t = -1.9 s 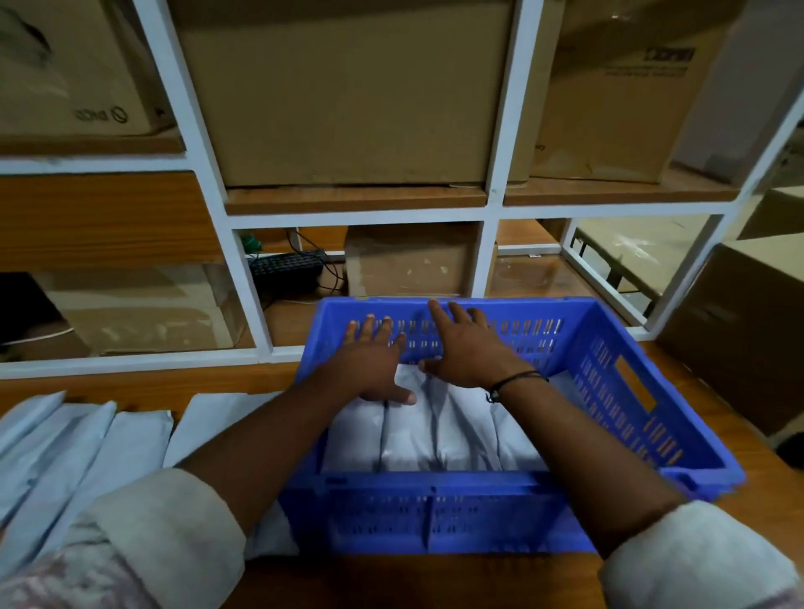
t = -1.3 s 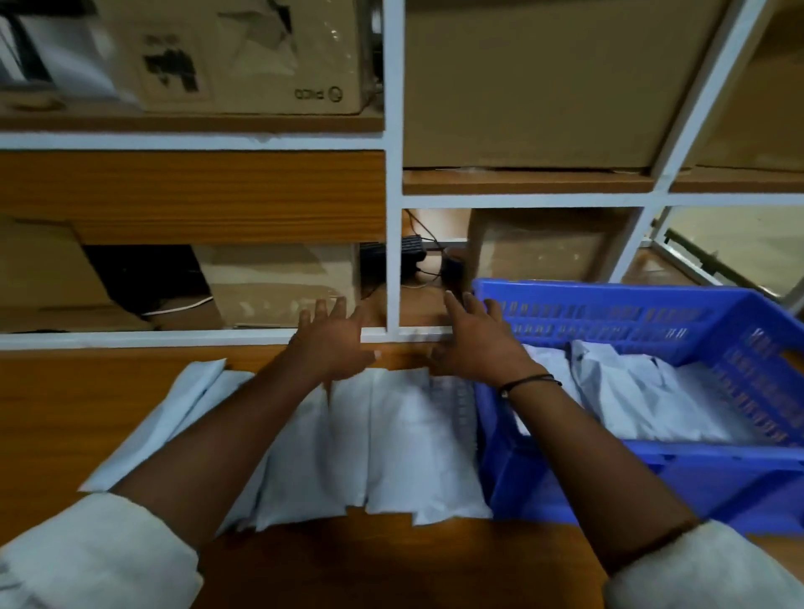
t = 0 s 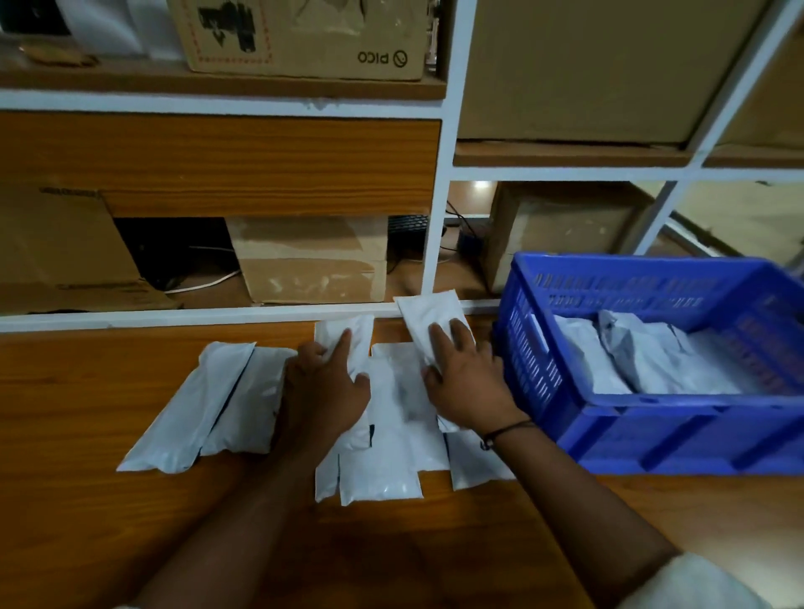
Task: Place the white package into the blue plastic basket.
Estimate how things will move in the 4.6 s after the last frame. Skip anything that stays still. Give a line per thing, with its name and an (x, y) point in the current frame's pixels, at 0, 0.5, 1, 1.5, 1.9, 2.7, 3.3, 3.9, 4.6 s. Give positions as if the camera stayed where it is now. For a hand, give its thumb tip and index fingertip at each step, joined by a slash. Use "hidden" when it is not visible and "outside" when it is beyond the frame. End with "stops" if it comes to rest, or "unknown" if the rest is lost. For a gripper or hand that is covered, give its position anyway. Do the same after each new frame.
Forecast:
white package: (440, 352) (571, 294) (754, 313) (764, 368) (761, 371) (741, 373) (761, 376) (750, 375) (750, 375)
white package: (345, 377) (483, 318) (674, 316) (722, 341) (715, 366) (705, 362) (706, 371) (692, 364) (692, 364)
left hand: (366, 369)/(342, 327) (495, 307)/(479, 259) (690, 310)/(657, 270) (750, 328)/(700, 303) (735, 373)/(696, 324) (732, 381)/(669, 329) (758, 385)/(701, 328) (723, 382)/(671, 313) (692, 392)/(649, 319)
right hand: (426, 366)/(435, 323) (552, 299)/(566, 255) (739, 317)/(740, 291) (754, 353)/(742, 348) (782, 393)/(752, 369) (755, 378)/(736, 360) (745, 360)/(724, 339) (725, 379)/(689, 328) (734, 374)/(696, 328)

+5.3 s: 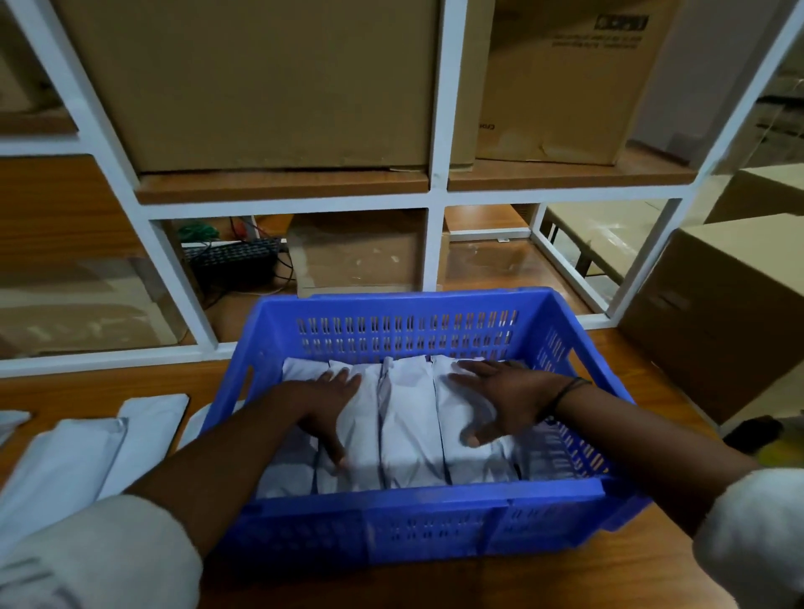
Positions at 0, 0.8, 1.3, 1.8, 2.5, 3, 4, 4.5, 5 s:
white package: hidden (183, 502) (183, 502) (183, 502) (176, 506) (170, 495) (246, 356) (389, 377) (387, 403)
white package: (65, 477) (65, 477) (65, 477) (65, 477) (94, 507) (80, 490) (193, 372) (303, 364) (306, 394)
left hand: (344, 462)/(357, 368) (292, 428)/(302, 380) (145, 396)/(148, 372) (86, 509)/(20, 447) (94, 517)/(40, 451) (65, 500)/(46, 440) (179, 370)/(167, 322) (306, 365)/(296, 318) (323, 387)/(303, 353)
right hand: (468, 440)/(449, 368) (341, 473)/(329, 415) (195, 388)/(226, 329) (110, 472)/(144, 429) (125, 517)/(157, 455) (117, 502)/(150, 445) (215, 345)/(225, 299) (367, 369)/(368, 342) (367, 394)/(364, 364)

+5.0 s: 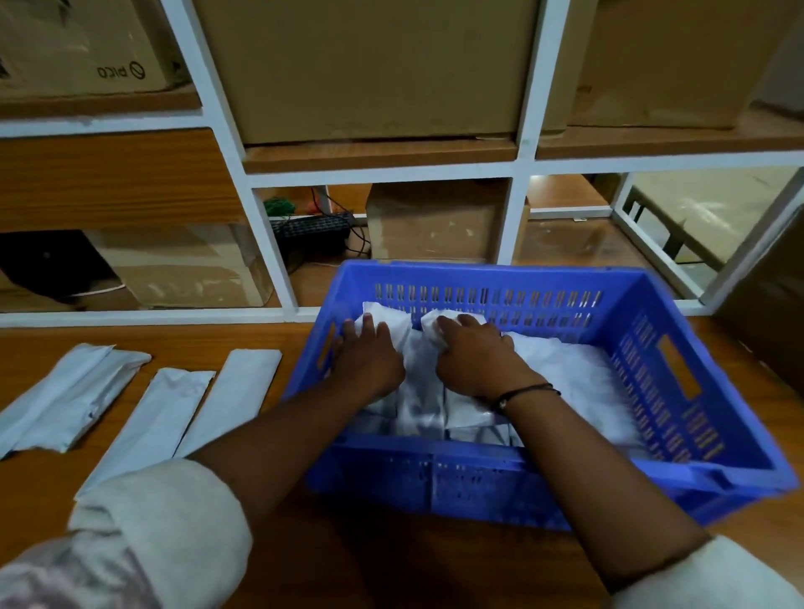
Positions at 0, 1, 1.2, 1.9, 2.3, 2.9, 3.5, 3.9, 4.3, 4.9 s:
white package: (462, 370) (421, 377) (421, 377) (421, 379) (414, 380) stops
white package: (381, 358) (370, 373) (372, 373) (366, 372) stops
white package: (234, 399) (234, 399) (234, 399) (234, 399) (234, 399) (234, 399) (234, 399) (234, 399) (222, 419) (237, 434)
left hand: (400, 351)/(381, 319) (370, 386)/(377, 344) (368, 377)/(375, 345) (392, 421)/(380, 342) (395, 426)/(399, 349) (393, 425)/(388, 343) (298, 318)/(308, 307) (159, 349)/(167, 335) (165, 423)/(148, 381) (179, 446)/(151, 391)
right hand: (445, 359)/(441, 331) (406, 399)/(407, 335) (421, 428)/(408, 349) (408, 426)/(403, 344) (421, 431)/(408, 345) (414, 416)/(416, 333) (354, 328)/(383, 270) (223, 332)/(254, 281) (178, 402)/(197, 362) (181, 442)/(211, 397)

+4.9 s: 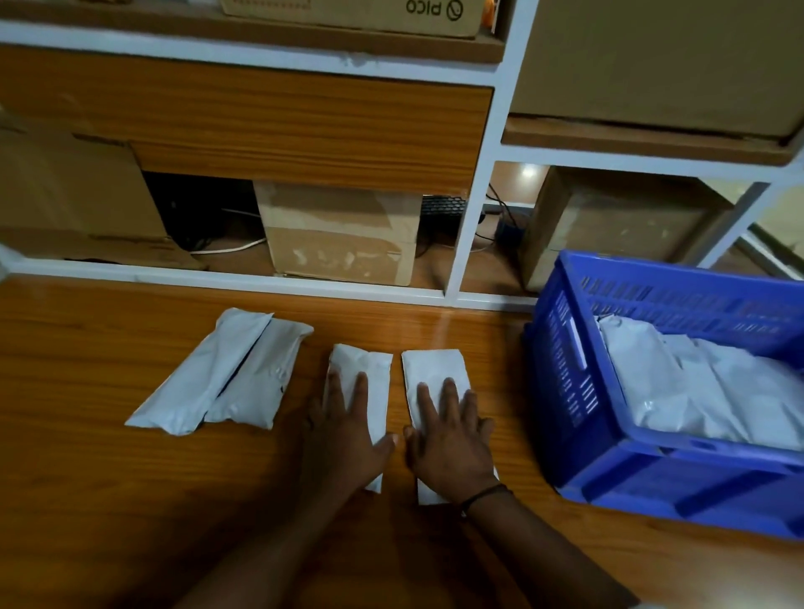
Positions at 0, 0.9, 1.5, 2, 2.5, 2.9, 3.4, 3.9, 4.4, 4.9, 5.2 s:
white package: (443, 421) (478, 348) (637, 295) outside outside (789, 391) (784, 402) (771, 402) stops
white package: (357, 414) (369, 358) (555, 285) (763, 332) (757, 386) (751, 391) (758, 397) stops
left hand: (400, 429)/(361, 368) (390, 355)/(361, 304) (566, 294)/(540, 228) (758, 340)/(726, 280) (768, 395)/(711, 331) (745, 420)/(721, 343) (743, 399)/(692, 339) (754, 443)/(712, 344) (757, 447)/(709, 345) (763, 450)/(719, 345) (775, 395)/(733, 302)
right hand: (407, 426)/(425, 380) (459, 346)/(467, 298) (623, 292)/(636, 241) outside outside (803, 378)/(780, 370) outside/(750, 354) outside/(749, 345) (801, 438)/(744, 355) (797, 434)/(751, 358) (795, 390)/(777, 312)

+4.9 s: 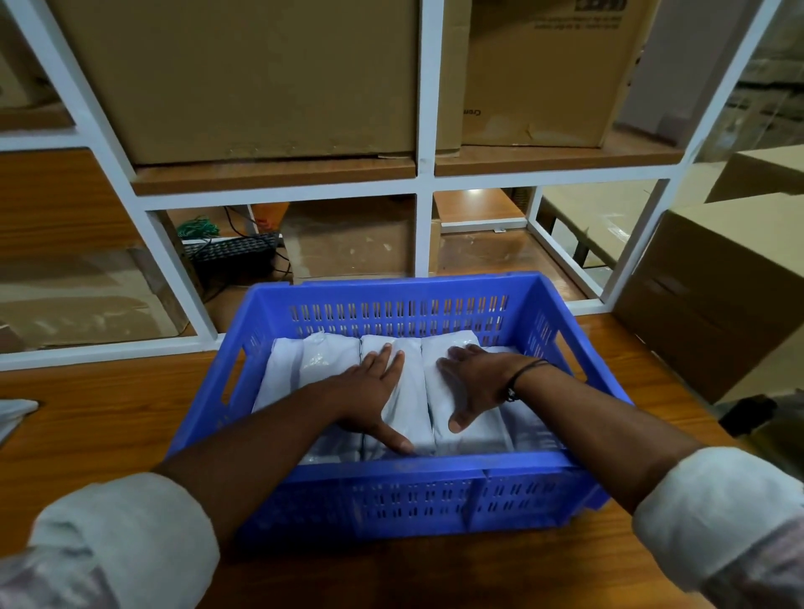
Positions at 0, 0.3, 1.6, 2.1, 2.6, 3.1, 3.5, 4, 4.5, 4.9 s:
white package: (15, 414) (15, 414) (15, 414) (119, 451) (113, 453) (103, 452) (82, 353) (224, 314) (505, 366) (525, 402)
white package: hidden hidden outside (18, 480) (11, 488) (11, 469) (19, 389) (178, 337) (402, 361) (410, 382)
left hand: (408, 452)/(403, 350) (404, 396)/(384, 309) outside (0, 481)/outside (14, 480)/outside (6, 454)/outside outside (166, 325)/(159, 272) (415, 356)/(414, 308) (426, 375)/(422, 334)
right hand: (453, 427)/(443, 356) (427, 386)/(432, 311) outside (3, 482)/(38, 433) (18, 477)/(53, 418) (26, 471)/(50, 409) (23, 372)/(34, 312) (216, 329)/(228, 271) (491, 368)/(489, 320) (507, 394)/(503, 359)

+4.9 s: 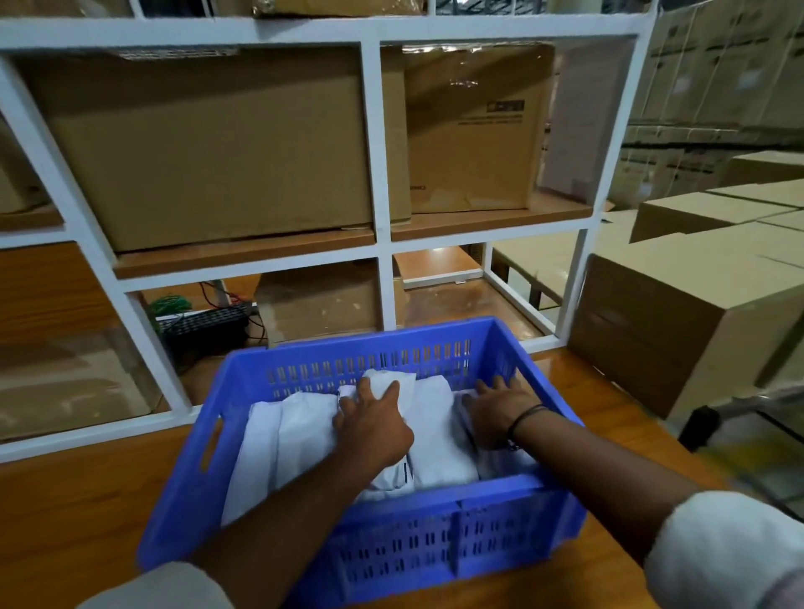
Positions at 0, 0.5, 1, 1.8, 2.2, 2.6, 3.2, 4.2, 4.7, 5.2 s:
white package: (387, 429) (379, 435) (382, 434) (275, 440) (249, 413) (236, 455) (239, 464) (244, 461) (261, 469) (261, 469)
left hand: (401, 419)/(394, 381) (399, 421)/(391, 386) (405, 420)/(394, 384) (301, 417)/(287, 386) (282, 395)/(264, 362) (283, 497)/(274, 408) (278, 516)/(289, 410) (277, 506)/(293, 408) (309, 433)/(296, 385) (276, 432)/(257, 404)
right hand: (477, 428)/(471, 397) (486, 447)/(477, 430) (484, 423)/(477, 414) (464, 413)/(470, 413) (385, 397)/(389, 382) (315, 402)/(325, 391) (338, 427)/(340, 411) (336, 422)/(340, 407) (357, 392)/(361, 378) (505, 372)/(508, 359)

